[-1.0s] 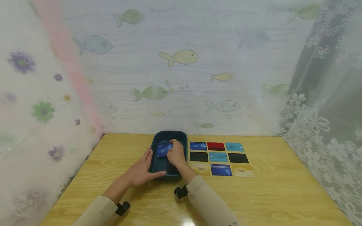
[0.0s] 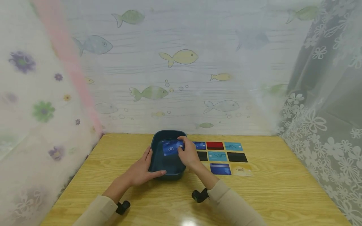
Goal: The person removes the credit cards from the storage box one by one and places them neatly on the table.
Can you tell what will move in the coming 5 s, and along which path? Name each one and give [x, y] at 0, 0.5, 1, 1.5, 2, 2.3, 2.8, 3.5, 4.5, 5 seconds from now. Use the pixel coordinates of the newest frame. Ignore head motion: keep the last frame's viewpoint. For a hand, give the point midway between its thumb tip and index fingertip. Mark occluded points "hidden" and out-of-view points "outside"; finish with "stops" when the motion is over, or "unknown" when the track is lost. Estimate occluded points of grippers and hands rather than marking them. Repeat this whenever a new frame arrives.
dark blue VIP card: [173, 148] [178, 149] [184, 150] [188, 152] [191, 154] [194, 155] [198, 158] [200, 168] [201, 182] [200, 183]
right hand: [176, 143] [181, 144] [187, 145] [190, 147] [194, 150] [196, 151] [202, 155] [204, 164] [203, 178] [203, 181]

